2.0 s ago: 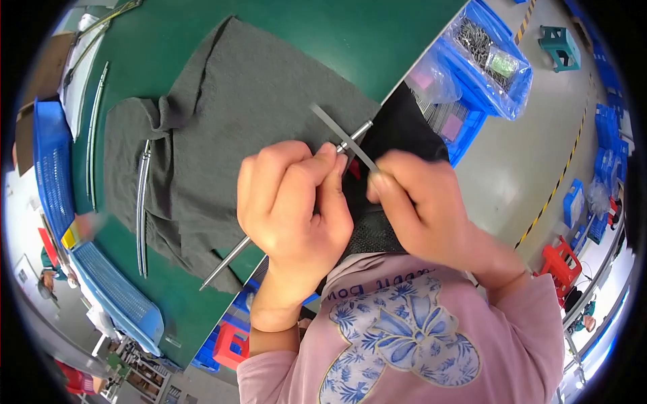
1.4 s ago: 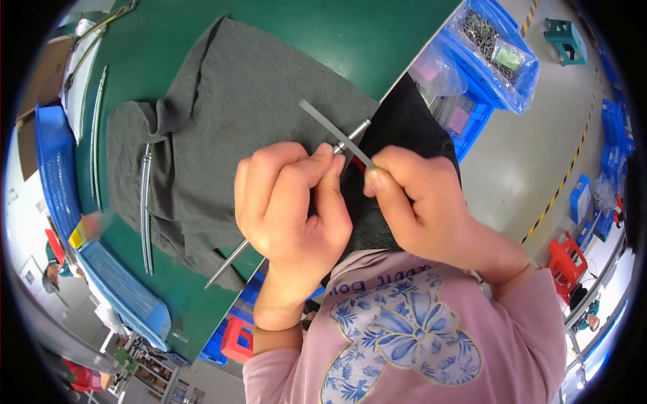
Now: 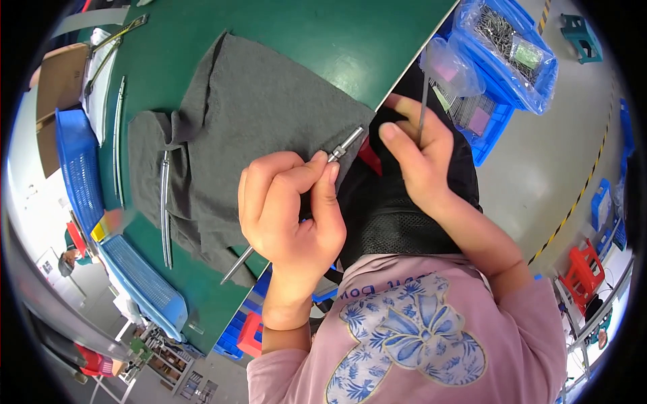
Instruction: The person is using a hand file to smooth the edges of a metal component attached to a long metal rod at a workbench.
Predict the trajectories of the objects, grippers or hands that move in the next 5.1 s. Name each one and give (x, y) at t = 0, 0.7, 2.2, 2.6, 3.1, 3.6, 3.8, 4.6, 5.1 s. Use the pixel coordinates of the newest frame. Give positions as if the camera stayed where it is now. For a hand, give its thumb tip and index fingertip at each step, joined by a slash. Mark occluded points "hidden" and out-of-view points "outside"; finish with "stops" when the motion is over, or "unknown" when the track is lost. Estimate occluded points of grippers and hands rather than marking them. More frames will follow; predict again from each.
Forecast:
flat metal hand file: (424, 106) (461, 97) (369, 146) (350, 130) (352, 139) (357, 144) (374, 159) (361, 157) (373, 167)
long metal rod with collar: (248, 252) (255, 246) (259, 242) (255, 244) (255, 243) (257, 244) (256, 244) (253, 246) (251, 246)
left hand: (327, 164)/(321, 167) (339, 162)/(332, 161) stops
right hand: (381, 127)/(379, 108) (445, 129)/(434, 112) (416, 201)/(374, 161) (402, 194)/(358, 156) (413, 199)/(362, 159) (415, 197)/(368, 159) (421, 209)/(383, 176) (415, 210)/(374, 173) (421, 208)/(387, 178)

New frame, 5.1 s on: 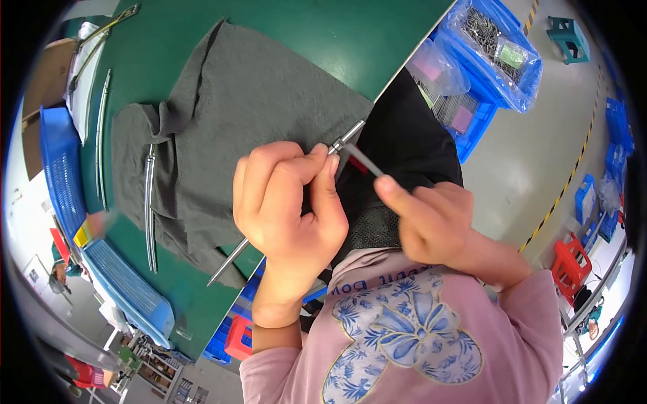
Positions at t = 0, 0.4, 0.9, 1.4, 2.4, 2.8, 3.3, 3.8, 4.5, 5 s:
flat metal hand file: (366, 163) (415, 101) (407, 99) (375, 97) (387, 89) (386, 98) (348, 140) (340, 130) (349, 136) (342, 132)
right hand: (413, 203)/(382, 173) (381, 126)/(387, 86) (385, 121)/(373, 96) (343, 142)/(349, 136) (363, 135)/(368, 119) (377, 149)/(379, 143) (367, 175)/(368, 182) (364, 168)/(373, 177) (367, 173)/(381, 184) (362, 173)/(378, 185)

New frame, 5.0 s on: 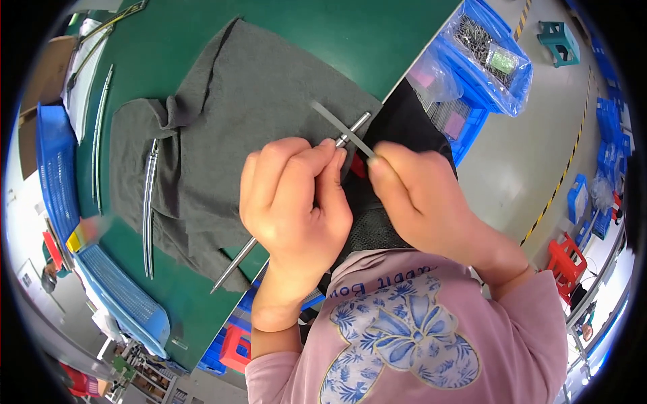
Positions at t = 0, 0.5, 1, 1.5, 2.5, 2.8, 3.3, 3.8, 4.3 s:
flat metal hand file: (346, 131) (337, 117) (416, 165) (367, 130) (354, 129) (372, 123) (360, 112) (358, 107) (346, 126)
long metal rod with collar: (251, 244) (249, 243) (250, 248) (247, 241) (268, 231) (285, 219) (282, 214) (282, 216) (255, 242)
left hand: (332, 154)/(328, 151) (335, 153)/(331, 153) (330, 157)/(326, 159) (326, 149)/(322, 150) (341, 151)/(335, 159) (362, 145)/(356, 146) (360, 141)/(353, 145) (358, 140)/(352, 141) (334, 153)/(331, 156)
right hand: (366, 171)/(380, 183) (360, 162)/(371, 169) (420, 200)/(415, 194) (409, 187)/(381, 151) (397, 178)/(368, 144) (410, 164)/(382, 136) (404, 163)/(377, 132) (398, 155)/(375, 123) (384, 174)/(359, 143)

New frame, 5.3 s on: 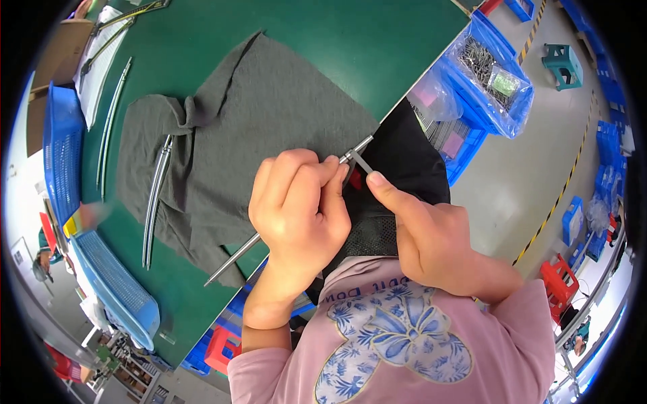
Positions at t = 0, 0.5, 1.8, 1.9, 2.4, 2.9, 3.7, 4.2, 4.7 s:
flat metal hand file: (363, 165) (373, 164) (357, 153) (349, 141) (362, 162) (348, 145) (413, 155) (406, 122) (397, 130)
left hand: (333, 164)/(332, 165) (330, 163)/(326, 164) (335, 163)/(331, 167) (335, 163)/(333, 165) (335, 164)/(334, 163) (330, 162)/(329, 165) (324, 167)/(317, 168) (327, 167)/(319, 168) (328, 160)/(324, 163)
right hand: (406, 210)/(371, 173) (406, 209)/(382, 178) (383, 199)/(360, 161) (384, 194)/(358, 152) (380, 189)/(357, 150) (376, 193)/(351, 152) (409, 186)/(414, 139) (363, 147)/(371, 149) (357, 128)/(375, 133)

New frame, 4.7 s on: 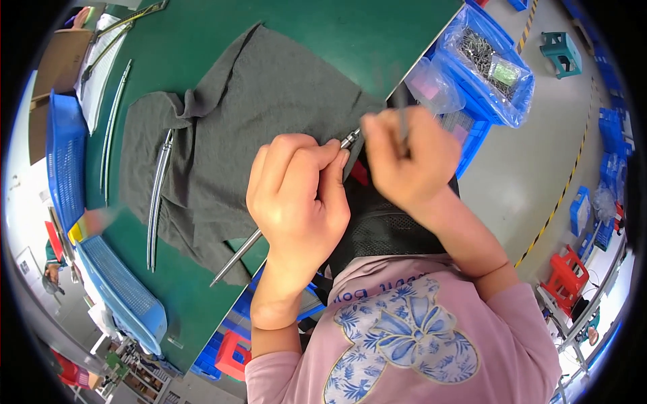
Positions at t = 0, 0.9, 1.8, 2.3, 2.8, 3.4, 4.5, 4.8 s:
flat metal hand file: (402, 116) (384, 5) (483, 25) (486, 132) (479, 172) (467, 158) hidden hidden
long metal rod with collar: (255, 237) (263, 213) (327, 151) (165, 143) hidden hidden hidden (103, 126)
left hand: (334, 150)/(330, 152) (346, 147)/(334, 143) (467, 122)/(457, 106) (213, 58)/(204, 60) (142, 48)/(134, 49) (167, 29)/(157, 18) (152, 173)/(144, 168) (147, 208)/(139, 195)
right hand: (361, 116)/(380, 121) (382, 44)/(373, 51) (460, 81)/(437, 66) (477, 74)/(472, 89) (478, 181)/(473, 178) (465, 168)/(460, 176) (448, 176)/(447, 175) (462, 162)/(462, 159)

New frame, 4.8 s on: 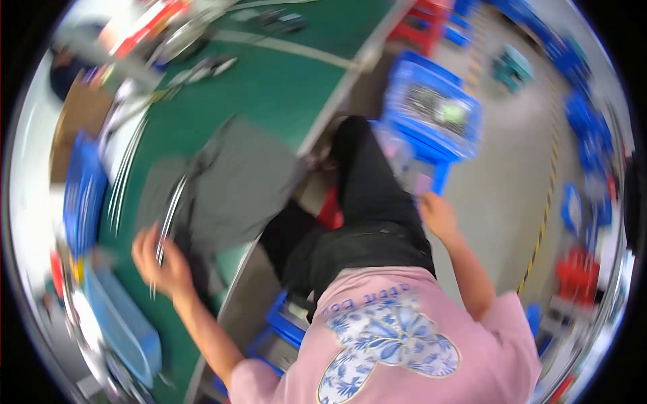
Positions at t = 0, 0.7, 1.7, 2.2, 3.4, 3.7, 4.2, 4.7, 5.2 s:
flat metal hand file: hidden hidden (374, 159) (315, 189) (297, 175) (292, 174) (310, 187) (312, 192) (301, 178)
long metal rod with collar: (167, 227) (183, 198) (214, 256) (230, 246) (234, 252) stops
left hand: (159, 237)/(154, 225) (179, 207)/(177, 205) (269, 210)/(264, 200) (288, 200)/(282, 189) (291, 194)/(287, 194) stops
right hand: (420, 202)/(420, 200) (429, 188)/(427, 183) (391, 183)/(383, 160) (345, 209)/(325, 191) (339, 213)/(312, 192) (338, 211)/(306, 189) (353, 217)/(317, 192) (344, 219)/(312, 196) (331, 219)/(304, 195)

